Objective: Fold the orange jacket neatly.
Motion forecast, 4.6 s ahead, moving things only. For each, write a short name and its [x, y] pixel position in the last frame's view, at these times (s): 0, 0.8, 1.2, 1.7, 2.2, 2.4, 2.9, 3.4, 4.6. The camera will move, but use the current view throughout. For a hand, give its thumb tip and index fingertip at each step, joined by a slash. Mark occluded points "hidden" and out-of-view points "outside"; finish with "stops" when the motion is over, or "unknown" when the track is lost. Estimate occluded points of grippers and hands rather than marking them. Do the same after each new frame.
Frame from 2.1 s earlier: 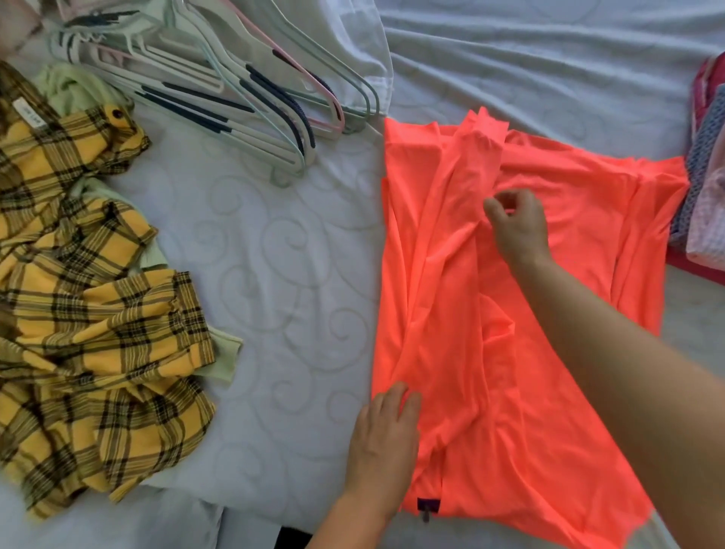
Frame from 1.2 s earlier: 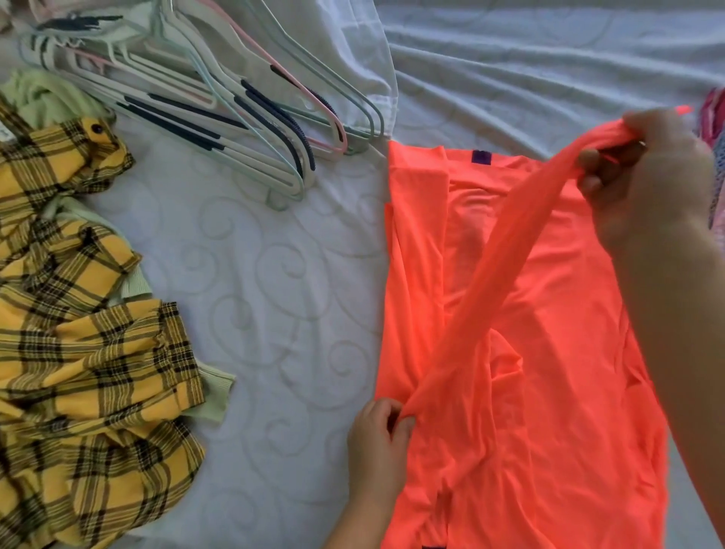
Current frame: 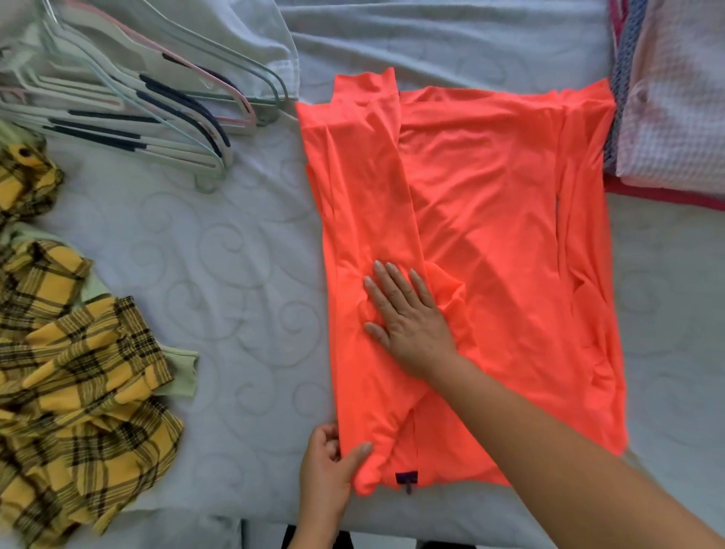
orange zip jacket: [470, 283] [469, 301] [506, 290] [515, 286] [439, 277] [419, 284] [419, 287] [403, 278] [405, 290]
left hand: [377, 447]/[347, 430] [518, 199]/[535, 177] [552, 160]/[556, 163] [527, 100]/[524, 97] [460, 318]/[466, 301] [461, 353]/[453, 321] [447, 395]/[422, 375] [405, 361]/[396, 355] [385, 364]/[392, 367]
right hand: [366, 317]/[372, 275] [582, 381]/[615, 376] [660, 379]/[611, 381] [636, 408]/[604, 386] [523, 312]/[524, 324] [538, 188]/[577, 185] [568, 68]/[557, 67] [461, 157]/[479, 148] [481, 456]/[485, 451]

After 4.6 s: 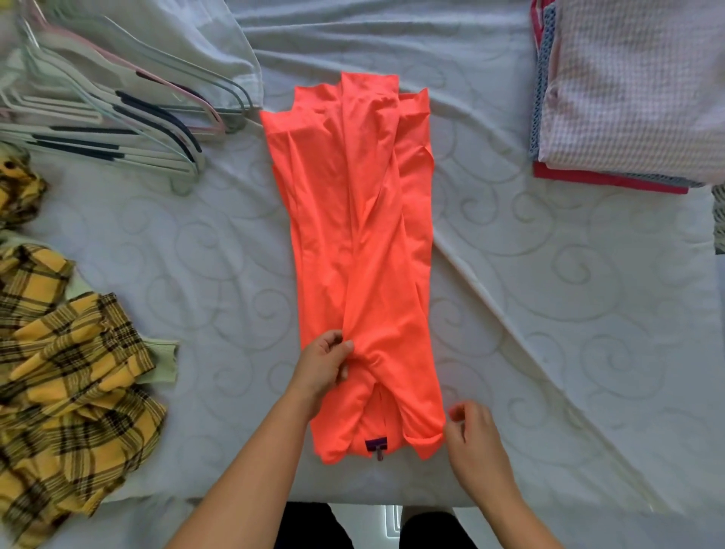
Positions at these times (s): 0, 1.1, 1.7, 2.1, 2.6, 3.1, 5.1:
orange zip jacket: [365, 272] [369, 278] [371, 277] [373, 274] [369, 288] [362, 220] [370, 288]
left hand: [350, 340]/[355, 341] [358, 330]/[359, 341] [355, 329]/[349, 347] [324, 350]/[316, 342] [319, 399]/[315, 410] [274, 224]/[285, 217] [325, 274]/[307, 255]
right hand: [441, 419]/[444, 414] [402, 75]/[412, 81] [375, 186]/[377, 162] [409, 273]/[415, 247] [436, 398]/[435, 401] [431, 195]/[430, 200] [394, 275]/[409, 256]

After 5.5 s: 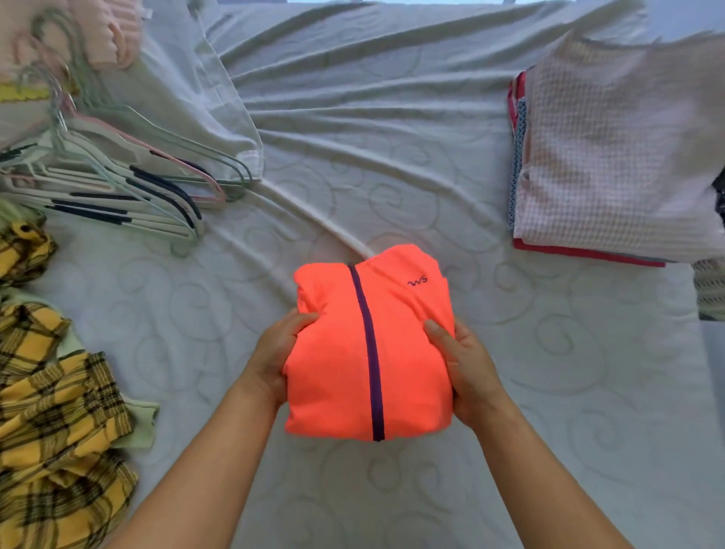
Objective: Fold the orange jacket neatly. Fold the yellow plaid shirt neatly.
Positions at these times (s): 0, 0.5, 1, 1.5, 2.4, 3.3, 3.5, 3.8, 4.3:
orange zip jacket: [369, 345] [627, 127] [609, 167] [596, 140] stops
yellow plaid shirt: [54, 408] [54, 408] [54, 408] [54, 408] [54, 408] outside outside [2, 399] [222, 398]
right hand: [426, 320]/[417, 304] outside [711, 175]/[700, 170] [683, 135]/[700, 92] [583, 211]/[575, 195] [215, 351]/[242, 332] [86, 375]/[104, 366] [237, 355]/[245, 361] [391, 297]/[418, 299]

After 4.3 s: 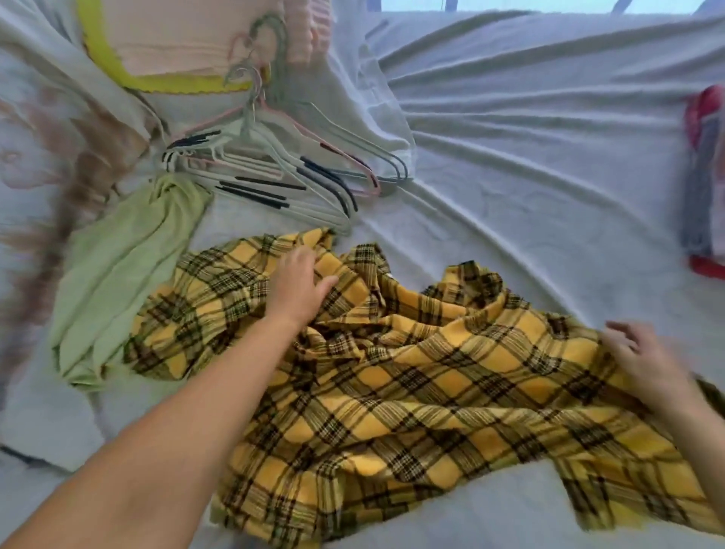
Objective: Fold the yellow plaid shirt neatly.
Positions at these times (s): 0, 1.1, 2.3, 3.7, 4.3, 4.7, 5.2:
yellow plaid shirt: [397, 385] [419, 304] [445, 467] [460, 396] [452, 394] [449, 396] [446, 393]
left hand: [336, 272]/[316, 254] [313, 361]/[281, 345] [361, 508]/[355, 497] [447, 410]/[449, 404] [447, 408]/[451, 409] [419, 377]/[425, 380] [436, 337]/[431, 330]
right hand: [578, 311]/[585, 316] [486, 426]/[493, 448] outside [454, 403]/[453, 400] [452, 394]/[453, 390] [472, 385]/[472, 375] [459, 347]/[462, 347]

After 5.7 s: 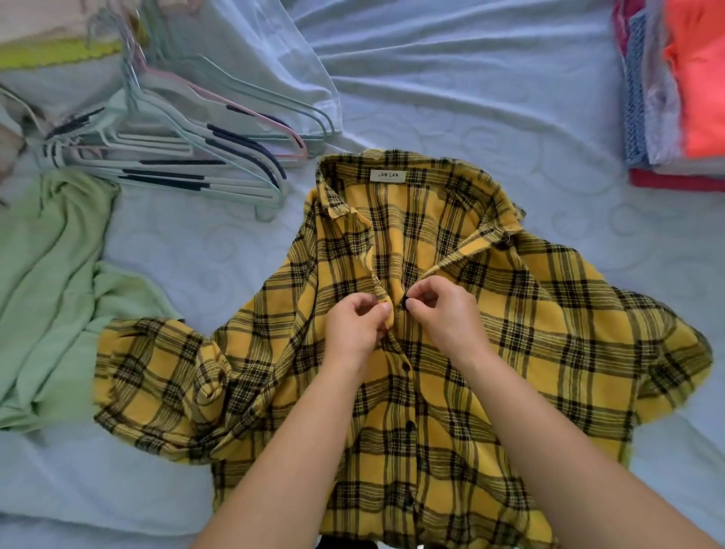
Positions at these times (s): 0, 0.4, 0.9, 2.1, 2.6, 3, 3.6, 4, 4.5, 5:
yellow plaid shirt: [406, 351] [407, 352] [410, 346] [413, 335] stops
left hand: [387, 301]/[385, 298] [394, 308]/[399, 300] [399, 298]/[402, 301] [389, 251]/[386, 247] [393, 239]/[397, 239] [396, 244]/[393, 237] [389, 253]/[390, 247] [396, 254]/[393, 249] [388, 252]/[389, 253] [371, 210]/[368, 218]
right hand: [408, 297]/[406, 294] [402, 297]/[400, 294] [399, 301]/[401, 294] [426, 225]/[428, 227] [399, 230]/[399, 232] [402, 233]/[402, 235] [397, 242]/[396, 247] [395, 235]/[395, 244] [403, 246]/[403, 247] [455, 223]/[462, 220]

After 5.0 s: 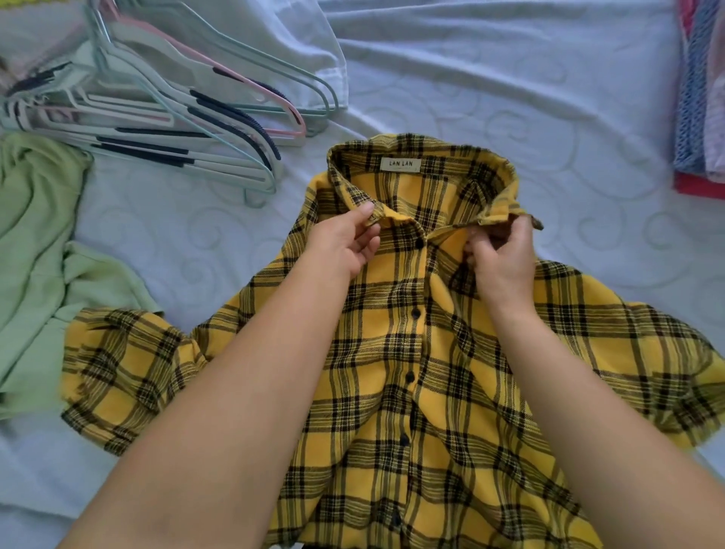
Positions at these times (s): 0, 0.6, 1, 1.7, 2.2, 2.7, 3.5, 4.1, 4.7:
yellow plaid shirt: [410, 351] [409, 351] [407, 349] [409, 358] [410, 360] [411, 354] [403, 405] outside hidden
left hand: [375, 204]/[371, 214] [384, 215]/[379, 214] [376, 215]/[374, 222] [397, 219]/[403, 217] [398, 215]/[404, 218] [296, 243]/[265, 231] [263, 255]/[265, 259] outside unknown
right hand: [470, 225]/[479, 223] [427, 183]/[433, 185] [412, 186]/[414, 187] [410, 207]/[403, 206] [409, 218]/[409, 212] [509, 252]/[528, 243] [589, 319]/[598, 324] unknown

